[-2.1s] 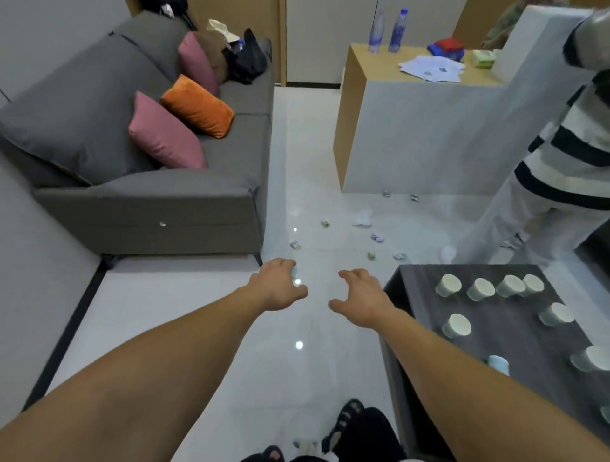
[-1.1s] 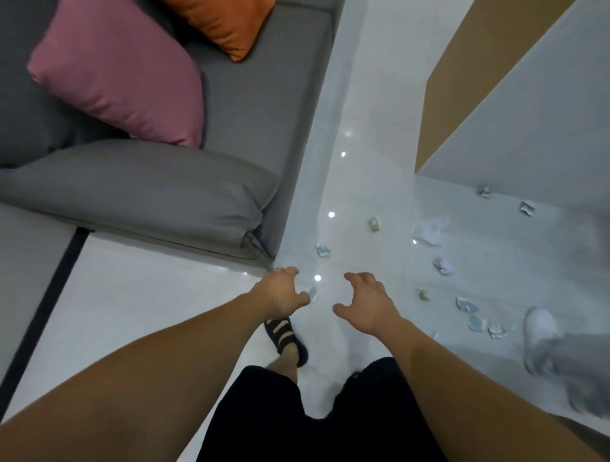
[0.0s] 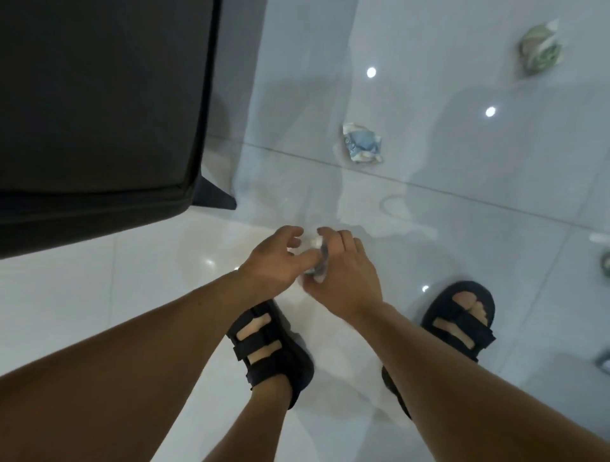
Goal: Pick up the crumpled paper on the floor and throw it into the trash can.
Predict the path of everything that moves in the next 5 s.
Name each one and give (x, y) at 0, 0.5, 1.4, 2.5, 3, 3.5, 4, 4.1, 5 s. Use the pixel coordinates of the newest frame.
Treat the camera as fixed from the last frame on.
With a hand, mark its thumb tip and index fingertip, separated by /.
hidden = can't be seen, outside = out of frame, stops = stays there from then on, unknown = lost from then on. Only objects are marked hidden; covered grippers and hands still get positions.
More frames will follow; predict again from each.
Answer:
crumpled blue-and-white paper cup: (318, 257) (292, 212) hidden hidden hidden hidden hidden hidden outside
crumpled blue-and-white paper cup: (362, 144) (362, 144) hidden hidden hidden hidden hidden hidden outside
left hand: (320, 248)/(304, 225) (297, 217)/(287, 200) unknown
right hand: (308, 274)/(321, 231) (339, 170)/(344, 118) unknown

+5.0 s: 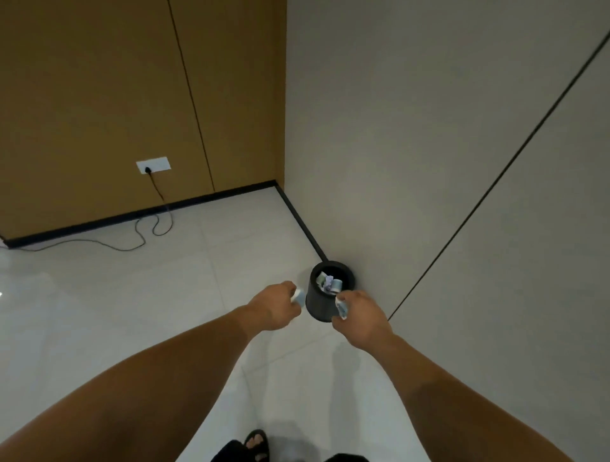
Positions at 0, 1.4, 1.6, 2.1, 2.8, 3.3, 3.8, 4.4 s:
left hand: (298, 304)/(293, 293) (322, 281)/(326, 271) (321, 267)/(323, 258) (330, 226)/(331, 216) (379, 269)/(403, 264) outside unknown
right hand: (334, 318)/(337, 302) (328, 288)/(333, 281) (329, 276)/(335, 270) (337, 229)/(347, 224) (376, 291)/(406, 305) outside unknown

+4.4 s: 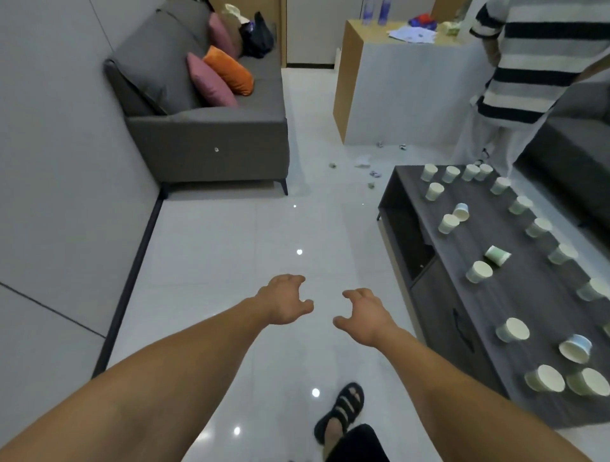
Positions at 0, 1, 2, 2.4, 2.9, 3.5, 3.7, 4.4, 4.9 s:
small crumpled lilac paper: hidden hidden (387, 197) (387, 197) (387, 197) (376, 180) (367, 177) (354, 158) (345, 105)
small crumpled green-and-white paper: (371, 185) (371, 185) (371, 185) (371, 185) (371, 185) (371, 185) (371, 185) (363, 167) (356, 114)
left hand: (312, 301)/(300, 275) (341, 122)/(335, 117) (374, 92)/(370, 93) (381, 119)/(379, 122) (375, 181)/(373, 183) (378, 180)/(377, 182) (367, 177)/(367, 179) (355, 158)/(353, 159) (345, 107)/(340, 108)
right hand: (335, 317)/(346, 290) (357, 134)/(366, 127) (384, 105)/(390, 106) (387, 129)/(392, 132) (384, 192)/(390, 194) (372, 182)/(377, 179) (366, 176)/(372, 175) (363, 165)/(363, 165) (355, 112)/(353, 112)

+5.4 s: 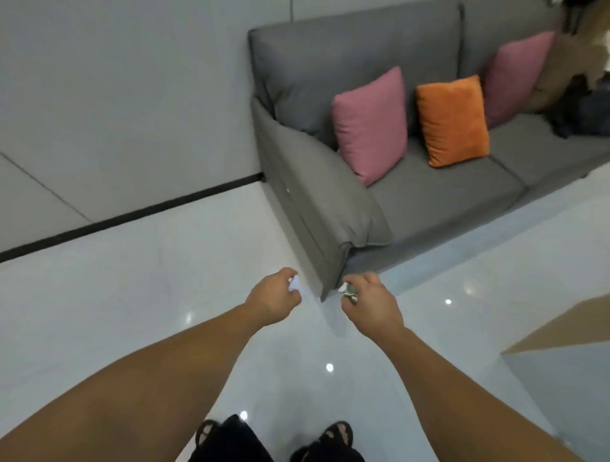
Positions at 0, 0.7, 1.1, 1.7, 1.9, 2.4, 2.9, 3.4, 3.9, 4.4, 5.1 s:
small crumpled lilac paper: (295, 283) outside outside outside outside outside outside outside outside outside hidden
small crumpled green-and-white paper: (348, 291) outside outside outside outside outside outside outside outside hidden hidden
left hand: (297, 289)/(295, 276) outside outside outside outside outside outside outside outside outside outside
right hand: (345, 295)/(345, 277) outside outside outside outside outside outside outside outside outside outside

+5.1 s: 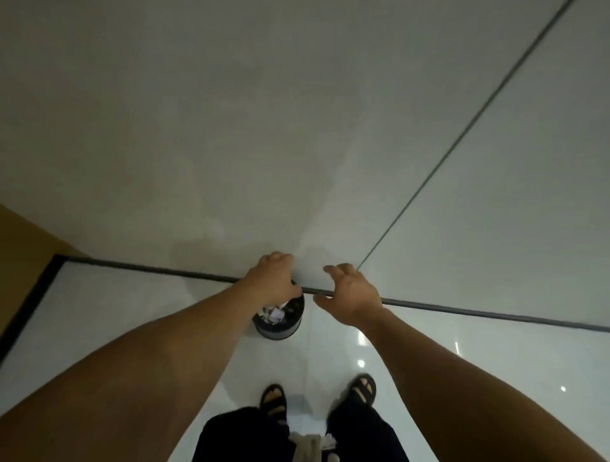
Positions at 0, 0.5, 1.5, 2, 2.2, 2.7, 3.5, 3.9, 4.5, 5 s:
left hand: (300, 288)/(291, 259) (596, 418)/(594, 364) outside outside outside outside unknown
right hand: (314, 293)/(325, 263) outside outside outside outside outside unknown

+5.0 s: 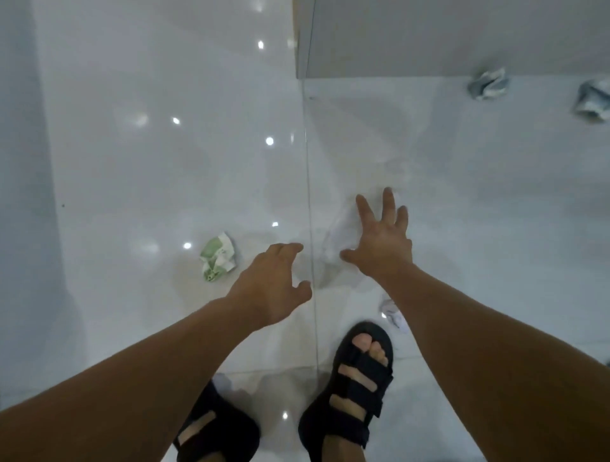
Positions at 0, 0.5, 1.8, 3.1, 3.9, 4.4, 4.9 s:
crumpled white tissue: (345, 238) (249, 274) hidden hidden hidden hidden hidden
crumpled green-and-white paper cup: (217, 256) (217, 256) outside hidden hidden hidden hidden
left hand: (311, 278)/(300, 238) (264, 320)/(231, 221) outside unknown
right hand: (342, 253)/(361, 197) (215, 260)/(231, 228) outside unknown

